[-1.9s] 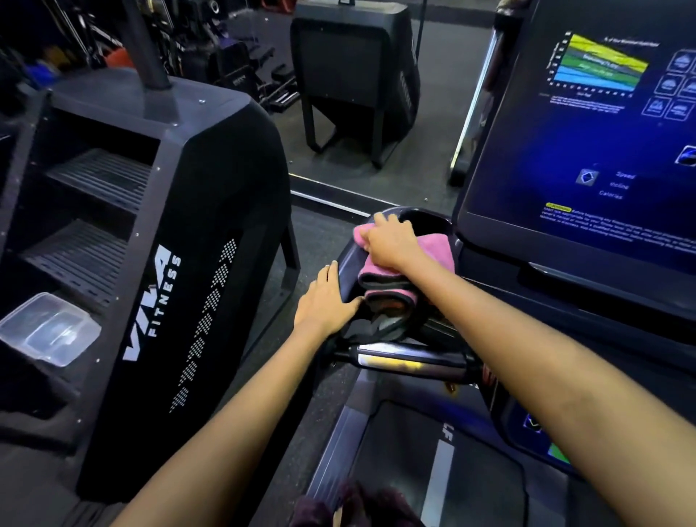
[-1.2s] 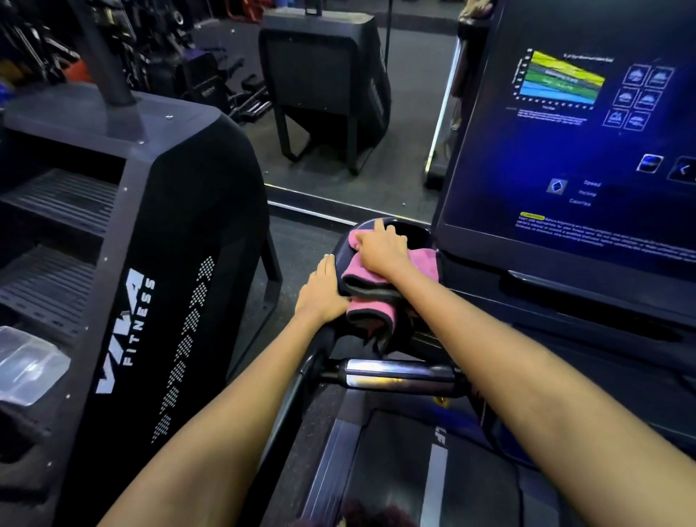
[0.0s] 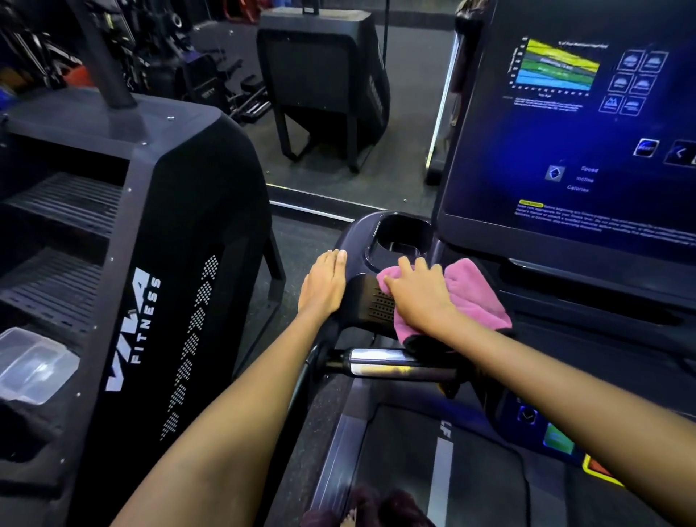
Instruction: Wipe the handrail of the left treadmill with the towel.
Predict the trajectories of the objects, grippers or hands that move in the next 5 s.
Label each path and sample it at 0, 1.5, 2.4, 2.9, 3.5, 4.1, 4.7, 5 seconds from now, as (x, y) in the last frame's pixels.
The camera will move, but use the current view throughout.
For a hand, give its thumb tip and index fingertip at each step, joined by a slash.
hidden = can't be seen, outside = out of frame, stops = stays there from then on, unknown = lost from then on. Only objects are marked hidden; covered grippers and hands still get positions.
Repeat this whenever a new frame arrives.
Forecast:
pink towel with black trim: (457, 299) (416, 296) (393, 289) (403, 290) (395, 287) (418, 294) (395, 305) (394, 280)
left hand: (341, 253)/(341, 259) (339, 255)/(341, 264) (342, 254)/(345, 262) (361, 268)/(357, 247) (358, 244)/(353, 227) stops
right hand: (401, 284)/(392, 277) (392, 263)/(383, 262) (371, 261)/(380, 250) (387, 247)/(393, 246) (387, 245)/(386, 243) (378, 279)/(396, 256) (402, 248)/(425, 245) (409, 229)/(426, 222)

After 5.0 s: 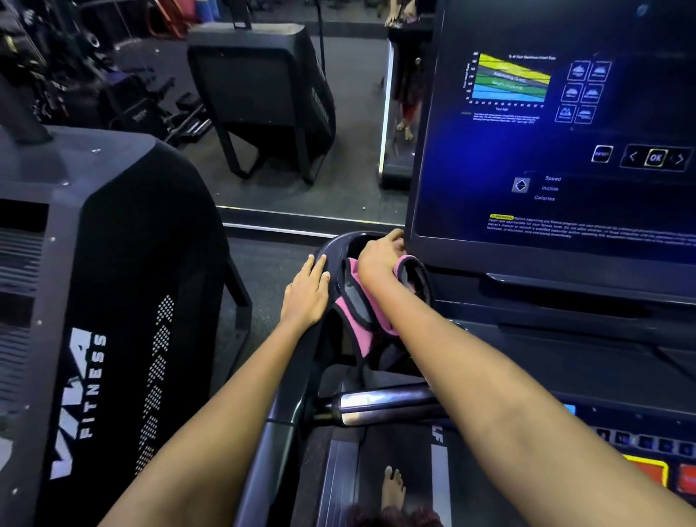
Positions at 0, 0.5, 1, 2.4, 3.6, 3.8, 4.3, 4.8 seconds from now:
pink towel with black trim: (372, 304) (361, 275) (362, 287) (394, 320) (371, 296) (371, 293) (375, 289) (408, 317)
left hand: (325, 271)/(322, 254) (318, 267)/(317, 258) (310, 263)/(300, 252) (316, 284)/(316, 268) (317, 278)/(316, 270) (317, 279)/(314, 270) (315, 276)/(314, 266) (312, 277)/(314, 268)
right hand: (380, 249)/(395, 239) (347, 241)/(341, 235) (348, 250)/(331, 243) (363, 282)/(357, 281) (361, 249)/(363, 244) (353, 254)/(362, 247) (354, 255)/(362, 251) (372, 299)/(364, 297)

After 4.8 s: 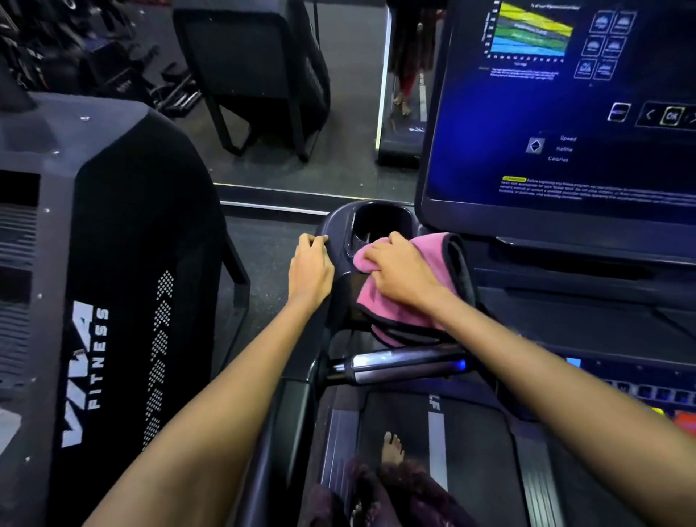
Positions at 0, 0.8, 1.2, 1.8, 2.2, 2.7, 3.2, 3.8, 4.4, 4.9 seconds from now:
pink towel with black trim: (419, 285) (410, 297) (407, 297) (428, 312) (412, 310) (407, 308) (405, 309) (394, 311) (377, 294) (397, 299)
left hand: (321, 246)/(322, 239) (321, 253)/(323, 240) (324, 259)/(325, 241) (335, 263)/(322, 242) (339, 263)/(324, 241) (338, 264)/(322, 242) (347, 266)/(335, 242) (327, 260)/(326, 248) (318, 303)/(302, 269) (346, 335)/(301, 293)
right hand: (382, 267)/(374, 266) (370, 301)/(360, 286) (382, 314)/(369, 306) (423, 294)/(411, 275) (387, 296)/(379, 270) (389, 300)/(378, 274) (389, 283)/(384, 266) (385, 286)/(370, 271) (332, 281)/(328, 261) (366, 281)/(349, 277)

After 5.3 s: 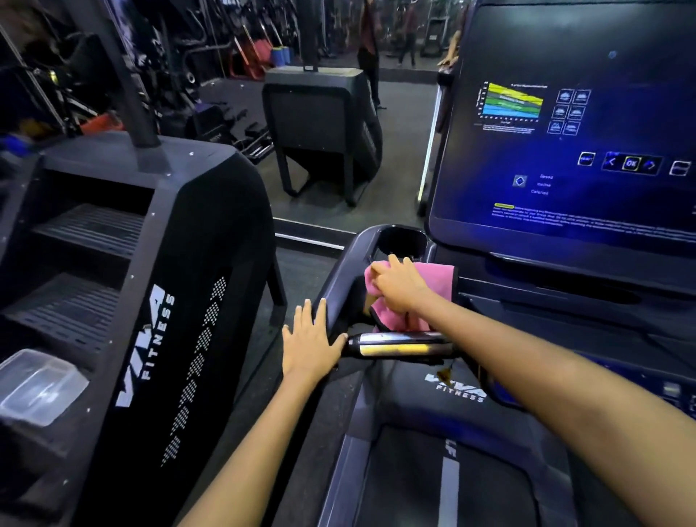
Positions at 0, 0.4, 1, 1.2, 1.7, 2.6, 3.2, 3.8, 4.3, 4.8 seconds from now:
pink towel with black trim: (413, 296) (418, 305) (401, 297) (422, 299) (392, 289) (412, 296) (376, 312) (373, 307) (372, 312) (380, 315)
left hand: (343, 331)/(318, 295) (351, 341)/(319, 303) (343, 329)/(317, 299) (345, 328)/(320, 300) (341, 324)/(319, 299) (341, 324)/(320, 300) (349, 329)/(311, 296) (336, 374)/(291, 332) (344, 420)/(295, 355) (336, 410)/(293, 353)
right hand: (384, 291)/(377, 285) (394, 296)/(385, 277) (371, 260)/(384, 272) (392, 267)/(397, 262) (382, 249)/(388, 246) (388, 277)/(384, 269) (356, 310)/(344, 298) (352, 313)/(343, 302) (340, 333)/(318, 322) (351, 332)/(330, 327)

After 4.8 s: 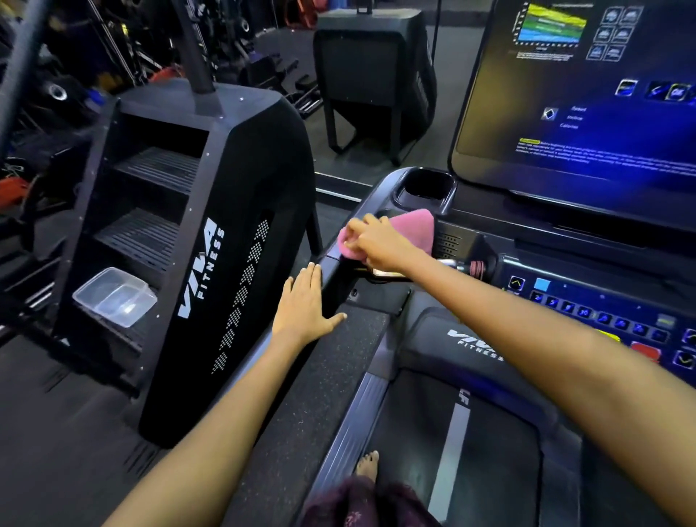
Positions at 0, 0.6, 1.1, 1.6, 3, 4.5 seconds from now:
pink towel with black trim: (394, 237) (402, 327) (409, 311) (418, 306) (440, 322) (451, 363)
left hand: (346, 310)/(315, 261) (344, 292)/(319, 268) (341, 286)/(321, 259) (338, 284)/(316, 256) (389, 304)/(388, 254) (461, 305)/(467, 307)
right hand: (366, 249)/(349, 244) (397, 272)/(393, 255) (370, 314)/(372, 306) (394, 284)/(394, 271) (455, 276)/(458, 257) (445, 334)/(470, 281)

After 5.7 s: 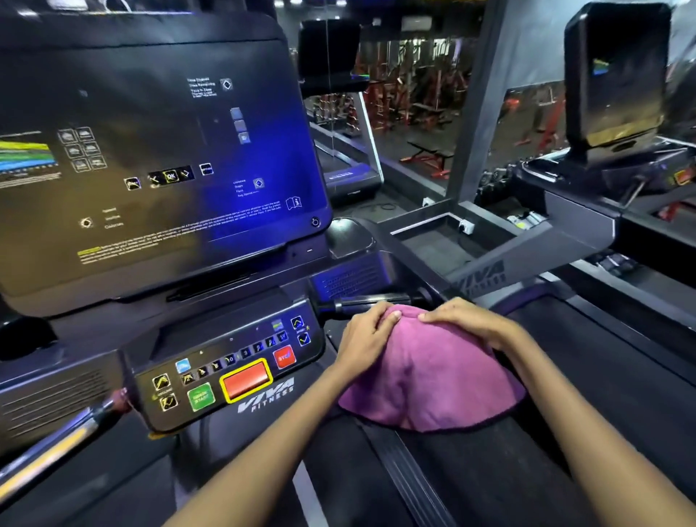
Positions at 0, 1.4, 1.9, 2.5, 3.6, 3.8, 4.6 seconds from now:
pink towel with black trim: (430, 372) (385, 256) (384, 248) (367, 235) (383, 233) (385, 242) (374, 230)
left hand: (399, 312)/(397, 318) (358, 237)/(351, 235) (365, 248)/(342, 243) (364, 272)/(345, 244) (358, 274)/(340, 245) (362, 276)/(343, 247) (378, 255)/(339, 260)
right hand: (414, 321)/(428, 335) (374, 229)/(369, 234) (349, 240)/(358, 225) (337, 225)/(336, 225) (355, 231)/(339, 226) (353, 248)/(339, 239) (340, 220)/(335, 216)

